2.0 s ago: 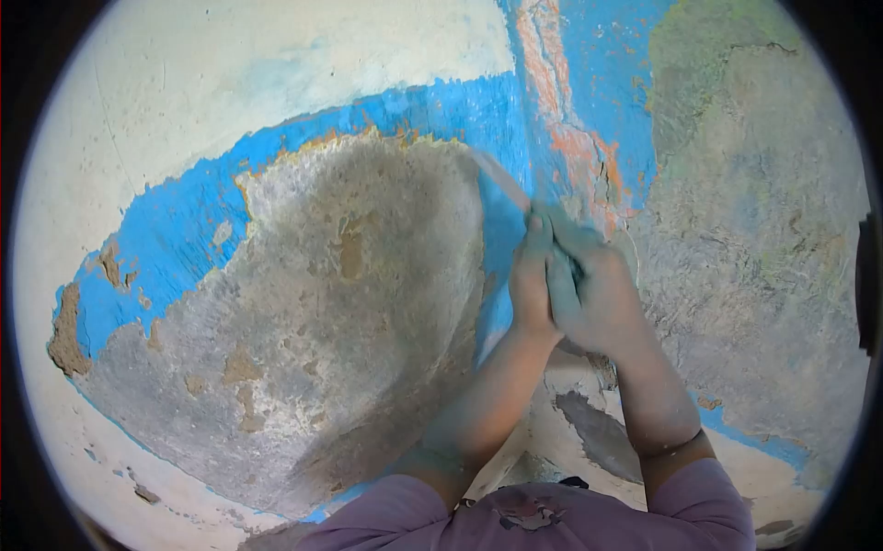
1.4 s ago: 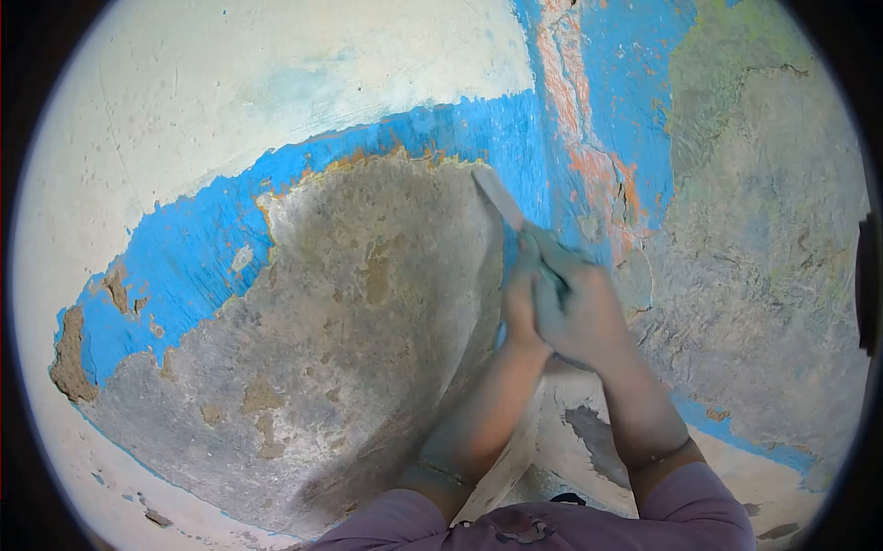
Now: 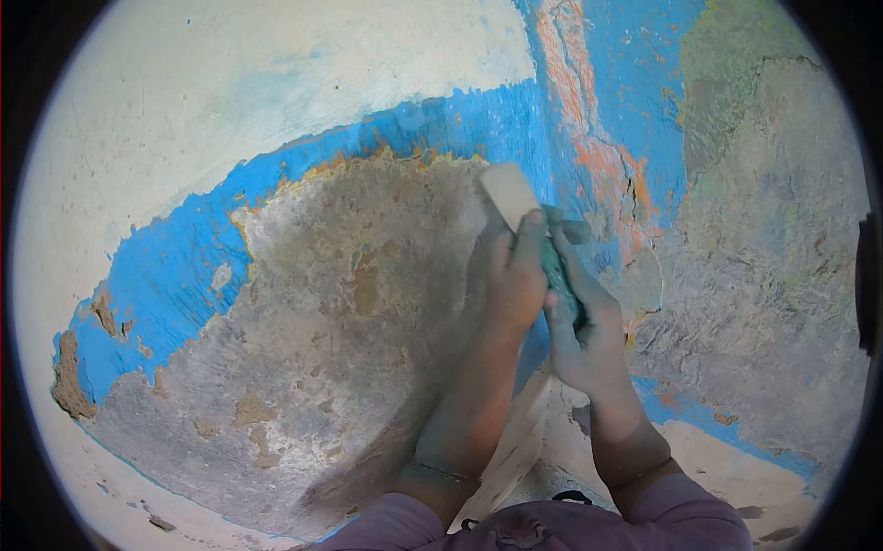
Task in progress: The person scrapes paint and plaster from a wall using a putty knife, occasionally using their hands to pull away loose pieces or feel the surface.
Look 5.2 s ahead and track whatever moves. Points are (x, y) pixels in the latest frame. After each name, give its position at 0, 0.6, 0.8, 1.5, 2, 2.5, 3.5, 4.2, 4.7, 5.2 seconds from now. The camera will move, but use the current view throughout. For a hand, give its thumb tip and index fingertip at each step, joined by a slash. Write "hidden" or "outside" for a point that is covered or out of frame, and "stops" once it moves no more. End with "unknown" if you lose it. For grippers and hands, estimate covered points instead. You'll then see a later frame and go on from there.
putty knife with teal handle: (539, 245) (530, 227) (536, 225) (533, 230) (523, 216) (529, 223) (529, 224) (536, 220) (523, 215) (525, 240)
left hand: (532, 213)/(560, 218) (532, 191)/(546, 219) (533, 187)/(547, 218) (532, 192)/(542, 214) (523, 180)/(534, 199) (533, 189)/(541, 211) (538, 197)/(537, 219) (541, 189)/(542, 211) (532, 187)/(533, 209) (529, 203)/(536, 228)
right hand: (553, 293)/(561, 240) (557, 267)/(549, 273) (567, 258)/(566, 273) (555, 265)/(547, 265) (549, 252)/(538, 236) (559, 260)/(552, 266) (557, 258)/(555, 264) (565, 250)/(561, 259) (553, 253)/(549, 245) (555, 282)/(552, 272)

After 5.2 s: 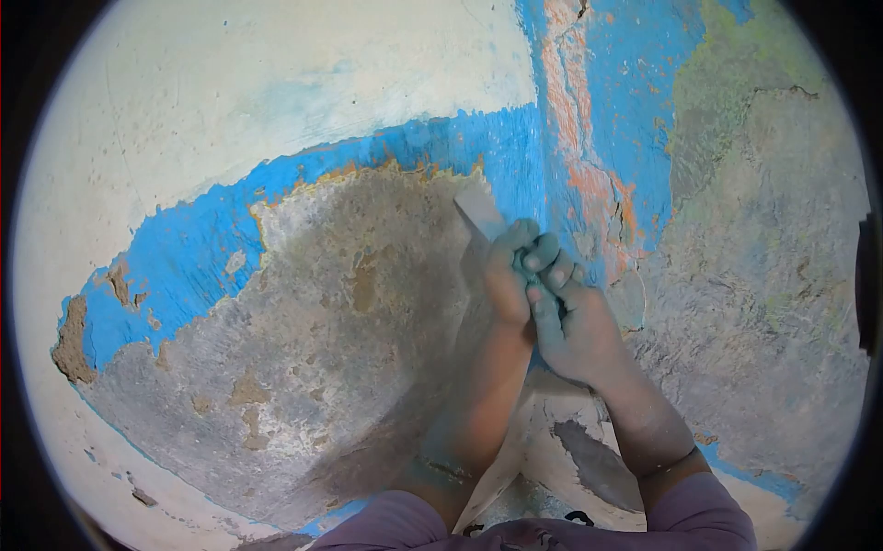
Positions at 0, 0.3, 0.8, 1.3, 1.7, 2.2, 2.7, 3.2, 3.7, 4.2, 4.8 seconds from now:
putty knife with teal handle: (513, 253) (501, 264) (476, 300) (479, 255) (489, 253) (492, 242) (490, 241) (500, 246) (502, 233) (500, 224) (418, 363)
left hand: (519, 220)/(524, 242) (498, 230)/(520, 243) (460, 266)/(490, 264) (458, 236)/(493, 244) (458, 228)/(495, 242) (460, 222)/(494, 237) (458, 221)/(491, 238) (472, 223)/(506, 237) (472, 214)/(507, 227) (466, 205)/(498, 217) (397, 335)/(425, 321)
right hand: (538, 293)/(537, 285) (518, 311)/(522, 291) (493, 345)/(499, 300) (496, 299)/(500, 254) (512, 295)/(510, 284) (512, 283)/(514, 285) (512, 286)/(516, 282) (522, 289)/(528, 298) (524, 276)/(529, 277) (524, 266)/(524, 253) (443, 396)/(418, 387)

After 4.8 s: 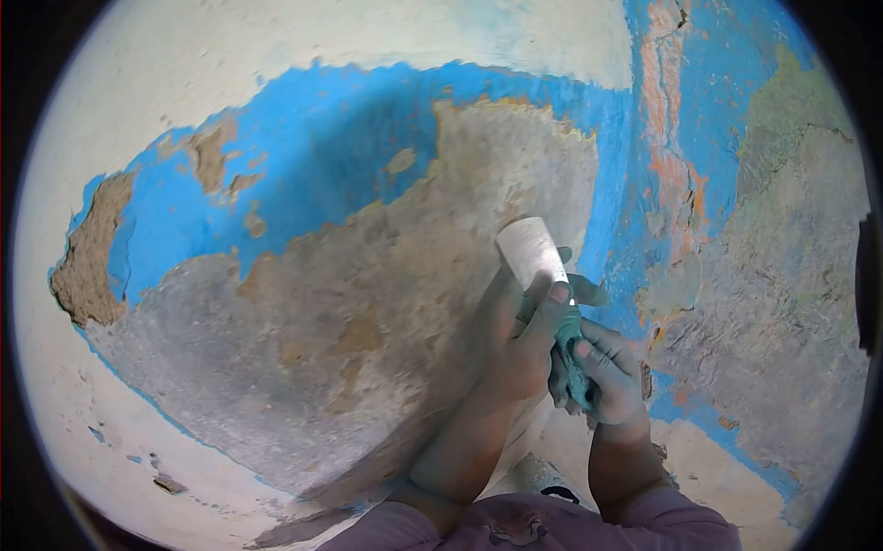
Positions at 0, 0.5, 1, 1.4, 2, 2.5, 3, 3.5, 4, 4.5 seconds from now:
putty knife with teal handle: (557, 309) (543, 332) (525, 281) (520, 260) (529, 290) (499, 293) (492, 294) (484, 265) (493, 276) (486, 312)
left hand: (546, 276)/(566, 266) (540, 308)/(567, 267) (523, 229)/(532, 210) (521, 221)/(511, 203) (537, 255)/(517, 244) (513, 262)/(505, 249) (509, 263)/(496, 246) (505, 222)/(494, 214) (510, 237)/(492, 217) (511, 268)/(493, 247)
right hand: (583, 342)/(544, 335) (549, 406)/(576, 333) (553, 349)/(556, 314) (566, 340)/(558, 288) (563, 351)/(558, 331) (523, 373)/(528, 322) (510, 377)/(528, 321) (509, 364)/(520, 301) (516, 370)/(527, 321) (514, 393)/(524, 348)

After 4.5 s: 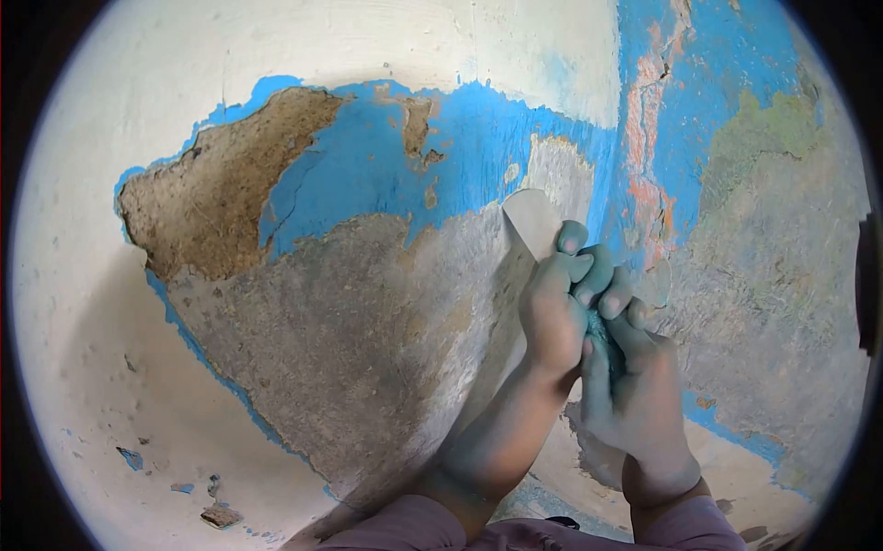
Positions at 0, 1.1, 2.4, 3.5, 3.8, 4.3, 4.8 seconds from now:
putty knife with teal handle: (570, 285) (577, 255) (577, 292) (592, 236) (588, 247) (632, 318) (552, 321)
left hand: (590, 252)/(577, 238) (592, 229)/(580, 216) (594, 258)/(580, 242) (598, 207)/(590, 200) (601, 221)/(590, 209) (630, 315)/(612, 284) (564, 378)/(537, 337)
right hand: (593, 342)/(594, 310) (598, 326)/(600, 299) (597, 347)/(597, 322) (607, 295)/(603, 278) (609, 306)/(611, 276) (660, 359)/(633, 318) (603, 429)/(576, 320)

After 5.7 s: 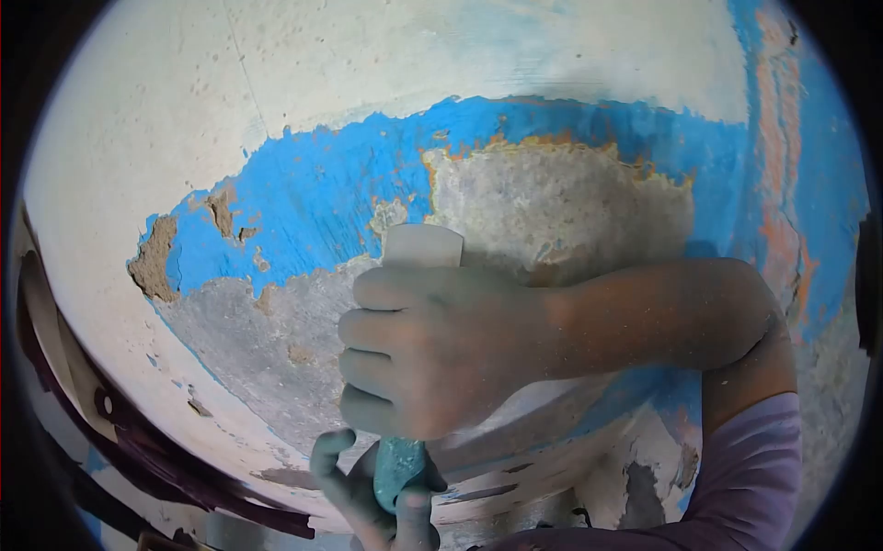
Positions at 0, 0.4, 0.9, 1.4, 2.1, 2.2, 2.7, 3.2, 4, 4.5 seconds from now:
putty knife with teal handle: (411, 358) (419, 358) (414, 334) (411, 371) (405, 379) (401, 350) (403, 349) (410, 349) (415, 374) (427, 365)
left hand: (421, 486)/(348, 424) (447, 512)/(442, 492) (448, 477)/(427, 477) (471, 497)/(442, 514) (480, 502)/(452, 520) (460, 463)/(432, 486) (461, 462)/(432, 491) (484, 476)/(453, 507) (489, 502)/(457, 533) (504, 470)/(469, 506)
right hand: (403, 396)/(402, 385) (427, 403)/(418, 389) (427, 384)/(413, 371) (420, 412)/(417, 399) (411, 419)/(415, 402) (405, 385)/(409, 367) (405, 387)/(412, 367) (414, 390)/(422, 370) (433, 421)/(431, 398) (444, 407)/(440, 383)

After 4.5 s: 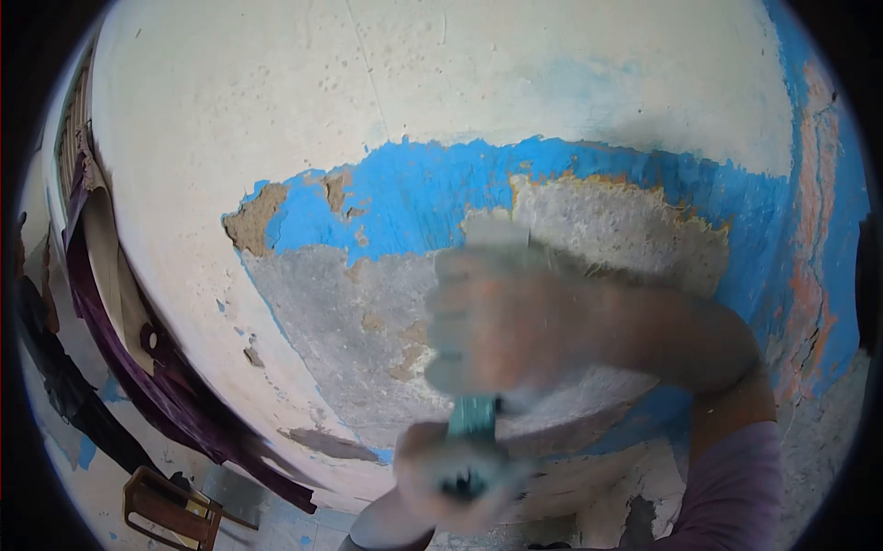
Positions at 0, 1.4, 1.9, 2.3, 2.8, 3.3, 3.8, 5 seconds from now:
putty knife with teal handle: (484, 344) (488, 302) (480, 334) (483, 342) (495, 348) (507, 330) (505, 309) (468, 322)
left hand: (528, 443)/(492, 470) (541, 409)/(501, 446) (538, 451)/(488, 487) (537, 441)/(490, 480) (552, 440)/(504, 482) (578, 440)/(531, 485) (571, 422)/(524, 468) (538, 434)/(492, 474)
right hand: (490, 384)/(492, 361) (497, 345)/(481, 327) (503, 380)/(486, 358) (488, 388)/(481, 370) (504, 388)/(494, 373) (521, 382)/(512, 351) (511, 349)/(503, 334) (487, 363)/(469, 345)

